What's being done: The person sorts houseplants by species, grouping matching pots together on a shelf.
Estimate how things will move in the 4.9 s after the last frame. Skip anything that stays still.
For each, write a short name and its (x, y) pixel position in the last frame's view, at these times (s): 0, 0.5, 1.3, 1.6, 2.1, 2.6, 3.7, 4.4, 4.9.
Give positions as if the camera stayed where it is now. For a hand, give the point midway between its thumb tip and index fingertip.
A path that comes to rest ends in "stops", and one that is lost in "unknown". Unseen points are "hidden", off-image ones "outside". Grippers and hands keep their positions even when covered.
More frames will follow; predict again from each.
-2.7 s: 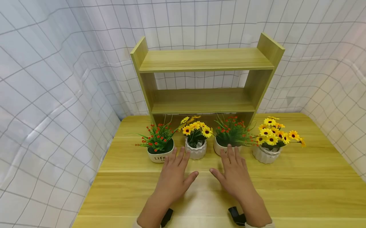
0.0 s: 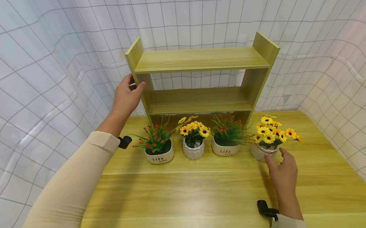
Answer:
yellow sunflowers in wide white ribbed pot with twine: (266, 141) (266, 141) (267, 141) (267, 141) (267, 140) (268, 141) (267, 141) (270, 139) (279, 136)
right hand: (267, 151) (269, 149) (265, 147) (263, 146) (262, 145) (263, 145) (261, 145) (263, 144) (272, 141)

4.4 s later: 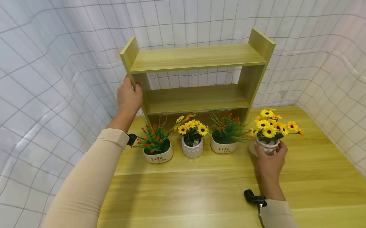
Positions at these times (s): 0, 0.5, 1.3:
yellow sunflowers in wide white ribbed pot with twine: (267, 136) (276, 132) (277, 115)
right hand: (261, 141) (269, 138) (270, 120)

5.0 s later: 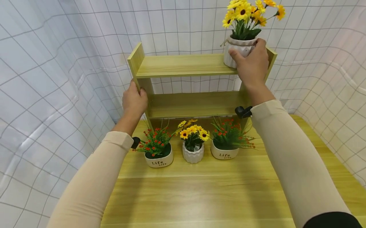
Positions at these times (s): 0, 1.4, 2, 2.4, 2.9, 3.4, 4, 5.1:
right hand: (236, 44) (215, 112) (201, 149) (196, 154) (191, 154) (190, 152) (189, 150) (188, 144)

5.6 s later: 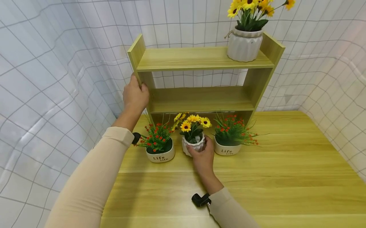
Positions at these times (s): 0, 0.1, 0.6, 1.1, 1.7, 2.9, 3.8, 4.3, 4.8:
yellow sunflowers in small white ribbed pot: (193, 134) (192, 134) (193, 133) (194, 129) (199, 119) (217, 66) (209, 42) (201, 36) (193, 33)
right hand: (189, 140) (189, 139) (190, 138) (192, 134) (197, 126) (214, 77) (207, 53) (198, 46) (191, 44)

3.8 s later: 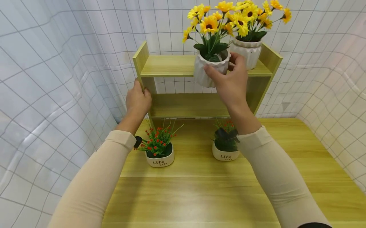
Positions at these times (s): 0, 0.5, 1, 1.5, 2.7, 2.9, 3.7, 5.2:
yellow sunflowers in small white ribbed pot: (212, 51) (204, 44) (195, 42) (185, 40) (174, 38) stops
right hand: (210, 60) (201, 54) (194, 52) (184, 50) (171, 48) (170, 48) (179, 55) (210, 145)

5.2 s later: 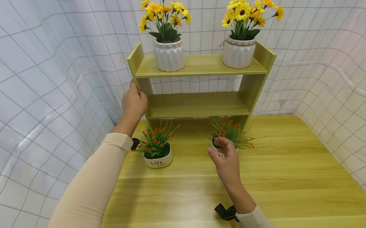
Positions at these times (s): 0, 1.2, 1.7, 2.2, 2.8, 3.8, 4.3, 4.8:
right hand: (207, 144) (223, 155) (223, 154) (224, 151) (223, 146) (219, 139) (220, 139) (221, 141)

